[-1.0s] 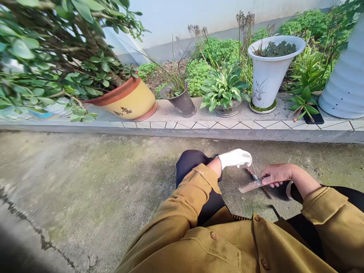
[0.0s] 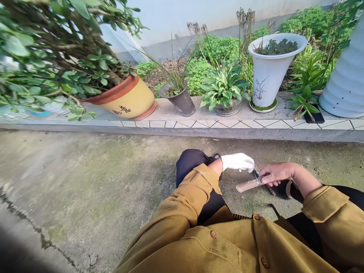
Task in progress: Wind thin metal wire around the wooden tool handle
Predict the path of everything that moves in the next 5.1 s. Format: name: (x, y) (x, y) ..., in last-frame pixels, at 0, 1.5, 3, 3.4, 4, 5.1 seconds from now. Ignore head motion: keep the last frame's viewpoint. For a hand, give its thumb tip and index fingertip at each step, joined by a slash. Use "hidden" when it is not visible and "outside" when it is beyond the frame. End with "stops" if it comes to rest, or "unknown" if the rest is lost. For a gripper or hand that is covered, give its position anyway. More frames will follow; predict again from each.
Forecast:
sickle with pale wooden handle: (260, 180) (264, 166) (267, 167) (282, 144) (264, 172) (277, 149)
tool with reddish-brown wooden handle: (265, 184) (264, 176) (264, 175) (261, 169) (252, 161) (259, 165)
thin metal wire: (256, 174) (258, 166) (258, 162) (263, 151) (255, 165) (263, 150)
left hand: (253, 165)/(253, 168) (254, 172)/(252, 174) (252, 159)/(250, 163) (254, 168)/(253, 173) (248, 153)/(247, 157) (253, 156)/(252, 161)
right hand: (262, 182)/(267, 184) (263, 167)/(267, 170) (266, 167)/(268, 172) (275, 143)/(277, 147) (265, 174)/(265, 177) (275, 149)/(270, 153)

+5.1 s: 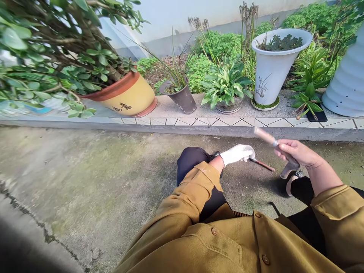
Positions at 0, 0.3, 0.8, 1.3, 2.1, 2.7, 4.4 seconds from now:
sickle with pale wooden handle: (279, 147) (283, 143) (265, 175) (280, 145) (264, 170) (270, 154) (276, 150)
tool with reddish-brown wooden handle: (260, 163) (261, 161) (260, 161) (260, 159) (258, 157) (253, 154) (255, 148)
thin metal wire: (265, 149) (266, 147) (257, 169) (265, 147) (258, 164) (260, 156) (263, 149)
left hand: (255, 154)/(253, 159) (259, 167)/(256, 172) (254, 162)/(252, 166) (255, 157)/(254, 161) (255, 158)/(253, 161) (257, 171)/(255, 174) (253, 155)/(251, 158)
right hand: (277, 147)/(272, 151) (278, 138)/(274, 142) (264, 178)/(266, 180) (276, 145)/(276, 151) (264, 172)/(265, 176) (266, 154)/(269, 155) (275, 148)/(272, 152)

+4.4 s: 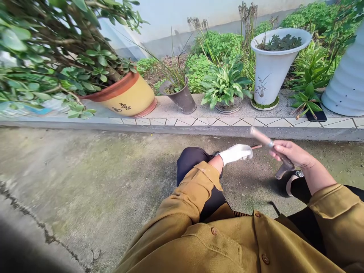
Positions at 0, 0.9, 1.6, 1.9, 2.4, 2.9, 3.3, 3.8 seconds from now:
sickle with pale wooden handle: (275, 149) (266, 166) (261, 179) (284, 141) (272, 156) (275, 150) (272, 150) (267, 168)
tool with reddish-brown wooden handle: (255, 148) (250, 145) (246, 145) (246, 143) (240, 146) (243, 142) (237, 147) (241, 142)
thin metal wire: (262, 149) (258, 161) (255, 169) (264, 142) (261, 157) (261, 149) (261, 154) (259, 162)
left hand: (253, 155)/(251, 158) (252, 155)/(250, 159) (253, 161)/(250, 164) (254, 155)/(252, 160) (254, 166)/(252, 171) (251, 153)/(250, 157) (256, 170)/(253, 174) (252, 153)/(250, 156)
right hand: (274, 148)/(272, 152) (266, 168)/(265, 172) (261, 184)/(268, 185) (282, 137)/(278, 140) (269, 158)/(272, 159) (272, 149)/(269, 155) (267, 150)/(271, 153) (269, 171)/(271, 175)

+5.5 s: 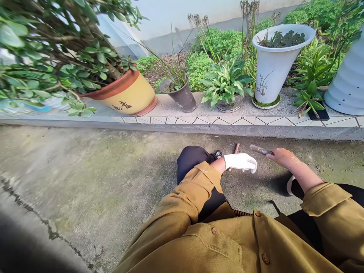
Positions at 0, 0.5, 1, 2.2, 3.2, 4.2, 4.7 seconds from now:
sickle with pale wooden handle: (270, 153) (276, 148) (268, 157) (263, 172) (262, 177) (265, 168) (282, 142)
tool with reddish-brown wooden handle: (236, 150) (234, 153) (231, 157) (234, 169) (236, 170) (236, 175) (237, 176)
thin metal wire: (261, 157) (263, 147) (260, 159) (256, 167) (256, 170) (254, 164) (266, 147)
right hand: (267, 155)/(270, 158) (275, 149)/(272, 154) (265, 159)/(269, 161) (260, 176)/(264, 178) (261, 181)/(266, 182) (263, 171)/(265, 171) (277, 140)/(277, 146)

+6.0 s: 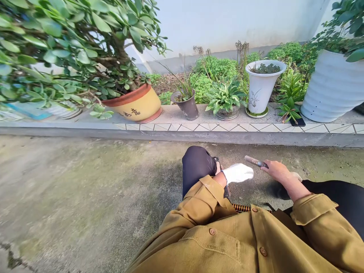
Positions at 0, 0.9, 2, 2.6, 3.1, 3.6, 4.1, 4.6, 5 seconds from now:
sickle with pale wooden handle: (264, 165) (265, 162) (265, 163) (278, 152) (267, 164) (277, 153) (262, 178) (275, 153) (266, 166)
tool with reddish-brown wooden handle: hidden (228, 189) (232, 186) (231, 186) (239, 181) (237, 183) stops
thin metal wire: (257, 168) (258, 166) (258, 167) (262, 153) (259, 165) (263, 155) (255, 172) (262, 157) (259, 168)
right hand: (262, 168)/(264, 167) (263, 165)/(265, 165) (262, 166)/(264, 167) (274, 148)/(271, 152) (265, 166)/(266, 167) (272, 151)/(272, 156) (260, 182)/(262, 182) (271, 148)/(269, 153) (263, 168)/(267, 171)

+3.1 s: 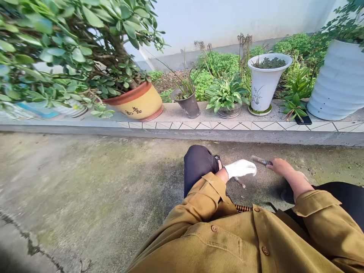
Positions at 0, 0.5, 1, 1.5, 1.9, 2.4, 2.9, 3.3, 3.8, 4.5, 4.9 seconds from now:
sickle with pale wooden handle: (269, 164) (279, 153) (264, 178) (278, 153) (268, 166) (265, 168) (269, 163) (258, 178) (268, 161) (279, 155) (264, 172)
tool with reddish-brown wooden handle: (239, 181) (237, 184) (235, 187) (236, 187) (236, 186) (234, 187) (238, 182) (234, 179) (235, 181) (237, 184) (237, 185)
thin metal wire: (261, 165) (265, 155) (256, 173) (264, 157) (260, 168) (259, 165) (261, 166) (252, 172) (262, 165) (264, 155) (258, 172)
left hand: (256, 173)/(254, 176) (256, 169)/(255, 173) (254, 168)/(253, 172) (255, 171)/(254, 174) (252, 174)/(252, 176) (253, 163)/(253, 167) (257, 171)/(256, 175) (253, 166)/(252, 169) unknown
right hand: (267, 166)/(269, 167) (275, 151)/(275, 157) (262, 182)/(264, 182) (273, 148)/(271, 153) (265, 168)/(269, 171) (265, 170)/(266, 174) (266, 165)/(268, 165) (255, 183)/(256, 184) (265, 162)/(267, 162) (273, 151)/(270, 156) (262, 175)/(263, 175)

